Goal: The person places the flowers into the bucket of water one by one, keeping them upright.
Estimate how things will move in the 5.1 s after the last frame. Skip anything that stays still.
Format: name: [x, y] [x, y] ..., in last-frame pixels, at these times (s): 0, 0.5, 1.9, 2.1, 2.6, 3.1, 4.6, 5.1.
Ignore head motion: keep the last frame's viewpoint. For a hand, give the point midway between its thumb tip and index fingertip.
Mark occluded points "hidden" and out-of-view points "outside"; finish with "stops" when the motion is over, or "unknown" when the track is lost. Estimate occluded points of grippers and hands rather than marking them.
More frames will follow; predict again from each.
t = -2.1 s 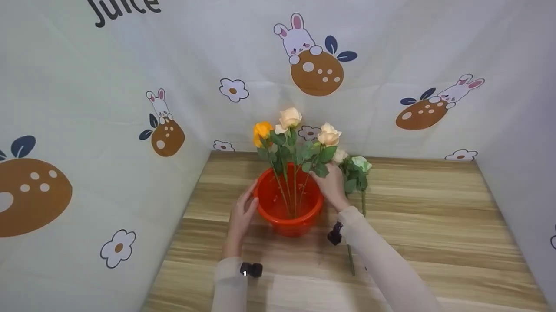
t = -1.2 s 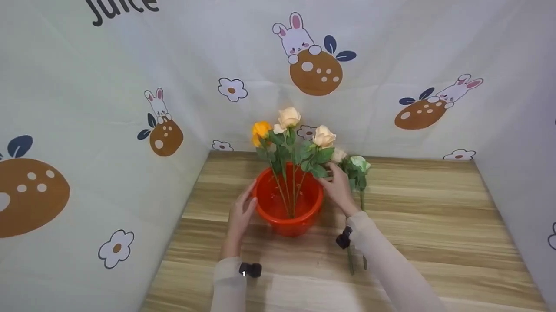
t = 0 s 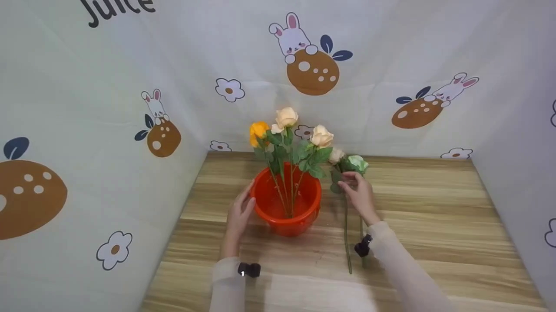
pale green rose: [360, 187] [360, 187] [360, 187] [360, 201] [360, 201] [359, 201] [368, 196] [374, 188]
right hand: [337, 180] [350, 186] [358, 200] [357, 200] [357, 201] [356, 203] [365, 195] [369, 189]

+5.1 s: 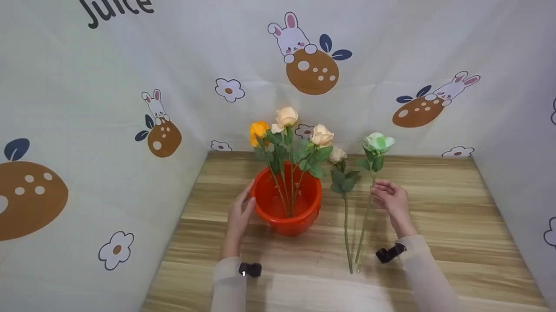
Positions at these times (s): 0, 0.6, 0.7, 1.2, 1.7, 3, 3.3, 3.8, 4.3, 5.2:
pale green rose: [371, 191] [372, 173] [371, 169] [369, 152] [363, 135] [325, 167] [320, 169] stops
right hand: [369, 188] [370, 172] [370, 168] [368, 152] [360, 139] [321, 172] [316, 176] [315, 178] [317, 176] [333, 178]

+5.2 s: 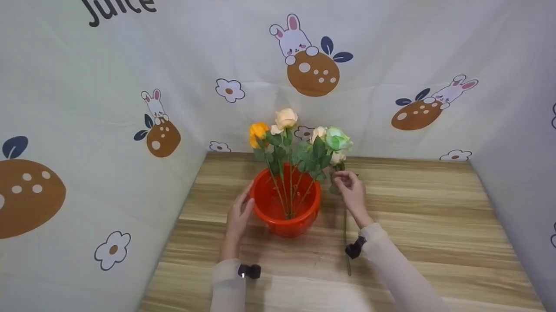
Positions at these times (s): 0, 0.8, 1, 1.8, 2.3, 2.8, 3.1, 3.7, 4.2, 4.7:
cream rose: [345, 209] [345, 209] [345, 209] [345, 209] [345, 207] [343, 207] [345, 207] [342, 207] [345, 205] [350, 199]
right hand: [332, 179] [346, 190] [348, 193] [349, 205] [344, 211] [340, 214] [342, 214] [343, 211] [343, 208] [346, 204]

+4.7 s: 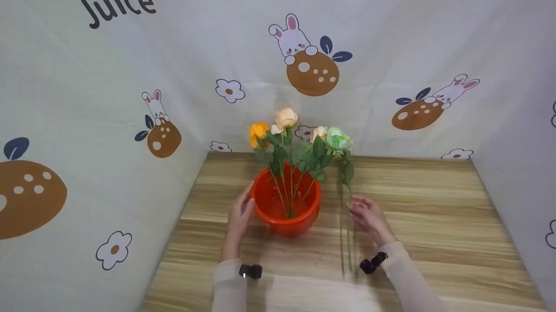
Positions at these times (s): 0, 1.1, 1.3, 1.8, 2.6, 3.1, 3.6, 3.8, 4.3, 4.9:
cream rose: [350, 198] [370, 174] [373, 168] [376, 154] [368, 140] [361, 136] [355, 138] [347, 147] [347, 164] [334, 166]
right hand: [346, 204] [363, 189] [366, 185] [367, 173] [357, 163] [348, 159] [339, 160] [333, 169] [323, 182] [313, 186]

